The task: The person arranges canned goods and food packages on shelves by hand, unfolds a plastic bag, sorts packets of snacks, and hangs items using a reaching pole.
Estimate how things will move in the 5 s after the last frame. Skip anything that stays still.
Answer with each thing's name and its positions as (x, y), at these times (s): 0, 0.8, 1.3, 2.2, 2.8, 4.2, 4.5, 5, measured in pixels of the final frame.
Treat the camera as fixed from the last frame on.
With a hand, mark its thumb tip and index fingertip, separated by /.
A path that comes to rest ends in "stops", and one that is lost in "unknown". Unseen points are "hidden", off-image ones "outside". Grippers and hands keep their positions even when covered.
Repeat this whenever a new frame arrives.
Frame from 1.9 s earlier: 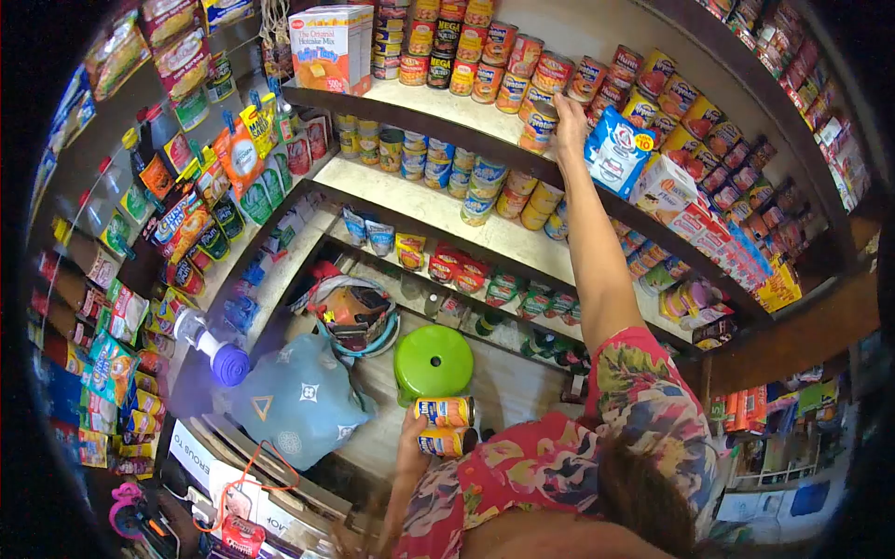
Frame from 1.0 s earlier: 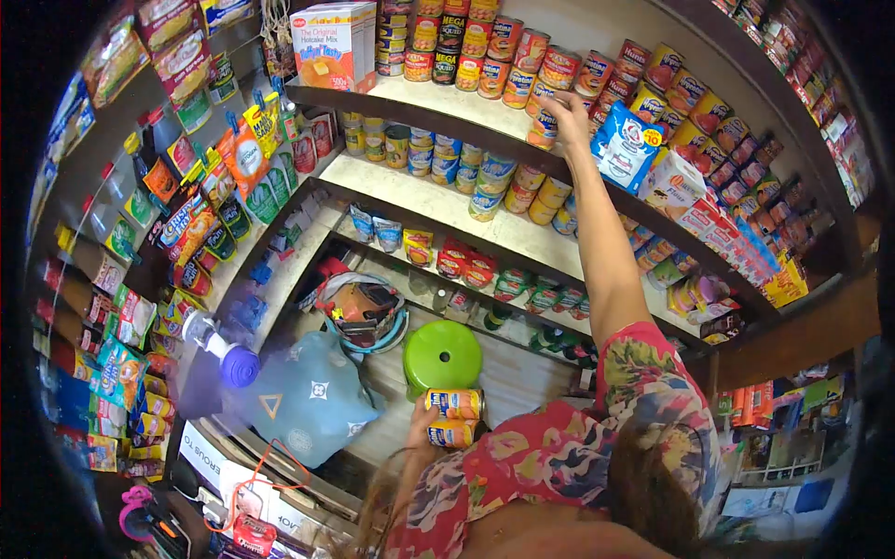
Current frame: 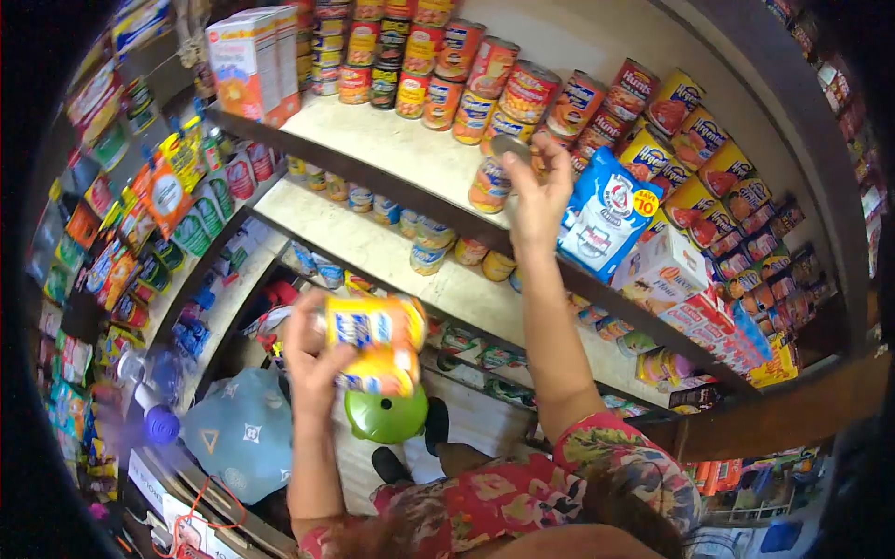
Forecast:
yellow Argentina can: (378, 372) (395, 142) (404, 122) (395, 126) (397, 122) (390, 135) (390, 128) (375, 122)
yellow Argentina can: (373, 324) (421, 126) stops
yellow Argentina can: (473, 117) (473, 117) (473, 117) (473, 117) (473, 117) (473, 117) (468, 120) (453, 165)
red Lucky 7 can: (491, 67) (491, 67) (491, 67) (502, 33) (484, 5) hidden hidden hidden
left hand: (354, 350)/(327, 294) (432, 127)/(434, 87) (434, 138)/(399, 65) (424, 132)/(381, 81) (424, 134)/(380, 80) (395, 119)/(367, 80) (412, 135)/(375, 77) (398, 125)/(348, 78)
right hand: (508, 157)/(532, 143) (489, 179)/(504, 162) (554, 73)/(555, 57) (497, 21)/(524, 0) outside (468, 65)/(483, 57) (476, 93)/(473, 84) (464, 130)/(459, 113)

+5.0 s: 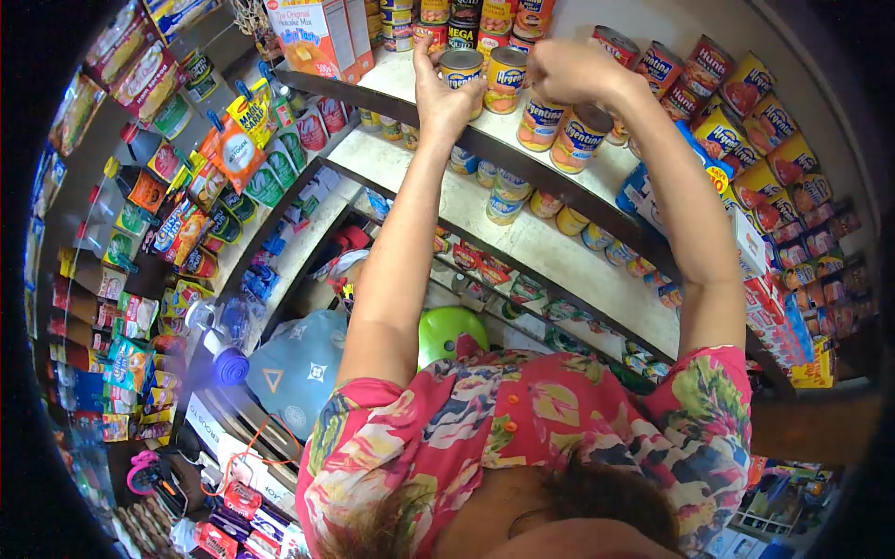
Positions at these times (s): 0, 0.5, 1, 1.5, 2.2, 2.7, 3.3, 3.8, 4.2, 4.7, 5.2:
yellow Argentina can: (579, 140) (579, 140) (579, 140) (579, 140) (579, 140) (579, 140) (579, 140) (579, 140) (580, 141) (629, 49) outside
yellow Argentina can: (461, 78) (469, 76) (467, 76) (478, 76) (566, 39) (570, 28) stops
yellow Argentina can: (505, 80) (515, 61) (551, 68) stops
left hand: (484, 82)/(431, 37) (486, 89)/(446, 43) (487, 90)/(447, 44) (494, 95)/(454, 42) (509, 82)/(505, 64) (564, 62)/(544, 56) (565, 61)/(541, 51) (561, 60)/(539, 51) (561, 62)/(540, 56) (563, 61)/(539, 49) (564, 59)/(537, 47)
right hand: (551, 91)/(546, 73) (544, 71)/(532, 44) (555, 61)/(552, 45) (502, 56)/(510, 40) (565, 32)/(559, 1) (565, 16)/outside (582, 12)/(590, 4) (583, 5)/outside (581, 107)/(592, 78) (625, 54)/(657, 14) outside

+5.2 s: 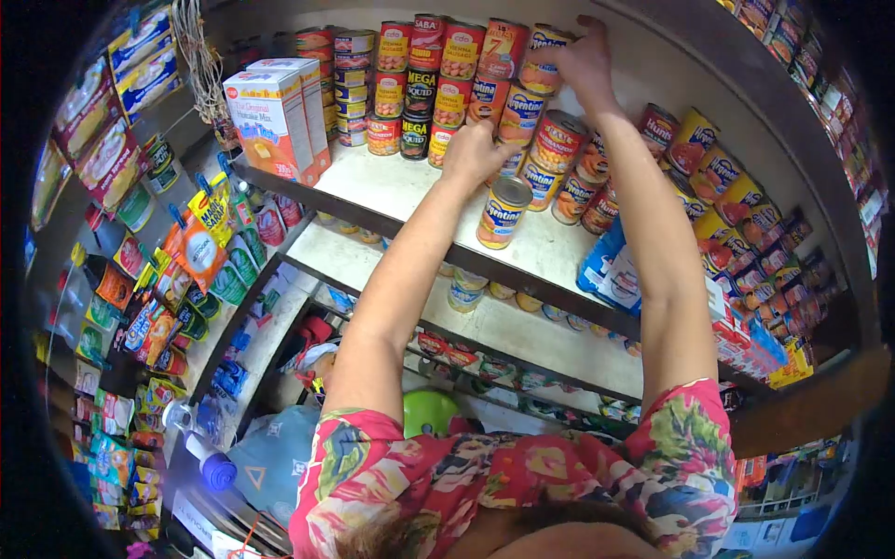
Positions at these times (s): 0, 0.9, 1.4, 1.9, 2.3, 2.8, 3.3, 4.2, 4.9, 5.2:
yellow Argentina can: (502, 212) (502, 212) (502, 212) (512, 229) (544, 243) (550, 238) (538, 204) (520, 199) (569, 190) (572, 189)
orange Argentina can: (594, 158) (594, 158) (594, 158) (594, 158) (594, 158) (607, 152) (599, 199) (561, 236) stops
orange Argentina can: (575, 197) (575, 197) (575, 197) (575, 197) (575, 197) (575, 197) (573, 194) (570, 187) (616, 156) (605, 161)
left hand: (516, 150)/(489, 138) (515, 148)/(492, 138) (509, 127)/(487, 130) (501, 123)/(485, 126) (513, 133)/(503, 137) (577, 253)/(565, 202) (557, 210)/(536, 166) (526, 208)/(513, 180) (561, 199)/(576, 182) (557, 195)/(556, 188)
right hand: (531, 50)/(580, 20) (525, 78)/(555, 56) (516, 130)/(528, 109) (514, 243)/(511, 201) (542, 244)/(546, 208) (609, 144)/(616, 129) (610, 175)/(620, 172) (585, 188)/(581, 175) (637, 154)/(642, 132) (624, 154)/(625, 130)

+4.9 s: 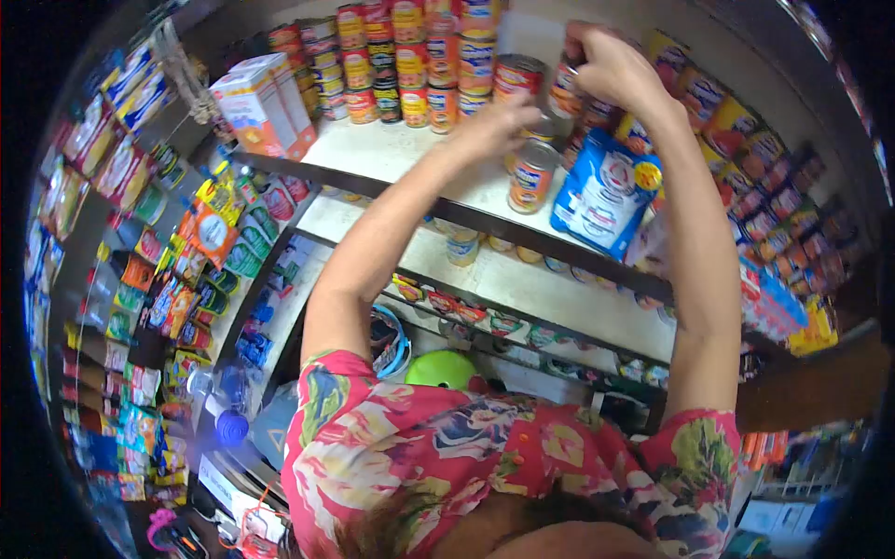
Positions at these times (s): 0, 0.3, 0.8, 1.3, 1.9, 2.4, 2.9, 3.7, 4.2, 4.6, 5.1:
yellow Argentina can: (529, 129) (536, 129) (552, 136) (555, 128) (557, 126) (556, 133) (554, 140) stops
orange Argentina can: (531, 177) (531, 177) (531, 177) (531, 177) (531, 177) (531, 172) (558, 39) (574, 28) (573, 37) (574, 48) (576, 49)
left hand: (522, 139)/(534, 120) (520, 136)/(519, 129) (541, 160)/(531, 155) (554, 132)/(541, 133) (549, 125)/(536, 118) (510, 210)/(522, 169) (577, 70)/(555, 53) (592, 66)/(569, 39) (593, 75)/(569, 30) (585, 72)/(555, 20) (588, 72)/(564, 26)
right hand: (582, 78)/(584, 55) (573, 82)/(572, 58) (566, 78)/(559, 61) (567, 77)/(566, 55) (563, 76)/(563, 60) (530, 168)/(528, 125) (561, 228)/(573, 211) (549, 249)/(553, 242) (518, 186)/(518, 186) (516, 166)/(518, 160) (517, 177)/(521, 168)

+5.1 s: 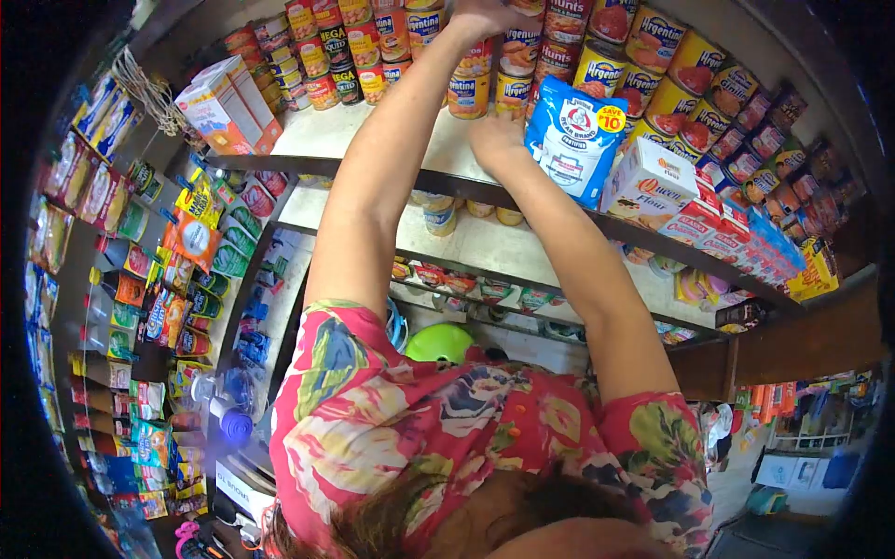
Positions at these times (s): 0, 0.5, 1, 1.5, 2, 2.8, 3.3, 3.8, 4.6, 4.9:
orange Argentina can: (527, 6) outside outside stops
left hand: (538, 25)/outside (536, 39)/outside (528, 96)/(499, 69) (523, 97)/(507, 93) (541, 77)/(507, 74) (531, 76)/(503, 75) (529, 72)/(499, 66) (532, 75)/(502, 76) (532, 73)/(503, 75) (531, 67)/(499, 64)
right hand: (480, 138)/(485, 129) (485, 126)/(482, 124) outside outside outside outside outside outside outside outside

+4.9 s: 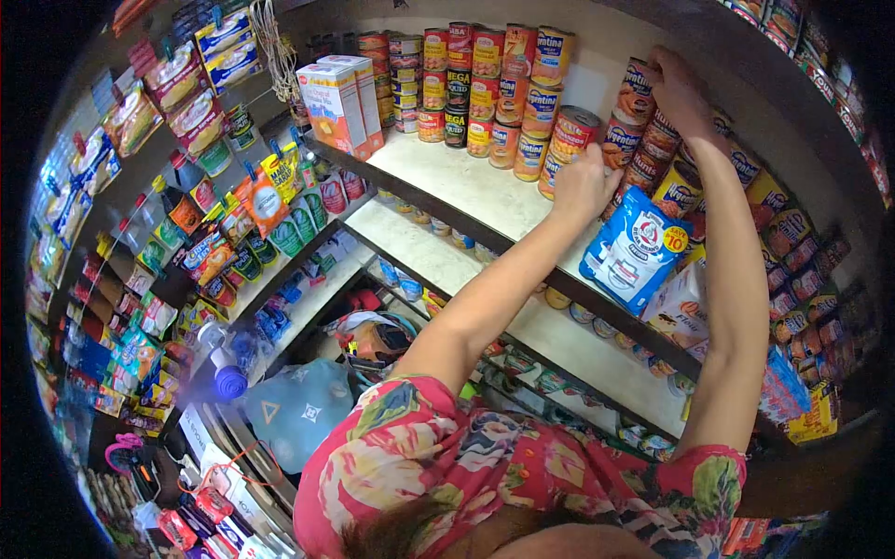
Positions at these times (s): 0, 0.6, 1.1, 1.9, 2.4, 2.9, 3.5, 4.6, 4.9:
blue Bear Brand milk pouch: (635, 249) (635, 249) (635, 249) (622, 261) stops
left hand: (620, 173)/(595, 162) (637, 137)/(611, 63) (639, 140)/(621, 95) (613, 296)/(627, 238) (617, 292)/(628, 232) (623, 280)/(628, 233) (620, 287)/(627, 230) (618, 285)/(628, 229) (633, 277)/(632, 235)
right hand: (645, 67)/(653, 61) (663, 86)/(659, 67) (712, 128)/(715, 115) (646, 280)/(644, 229) (663, 256)/(671, 211) (657, 290)/(658, 246) (715, 205)/(714, 195) (649, 276)/(651, 232) (648, 283)/(644, 229)

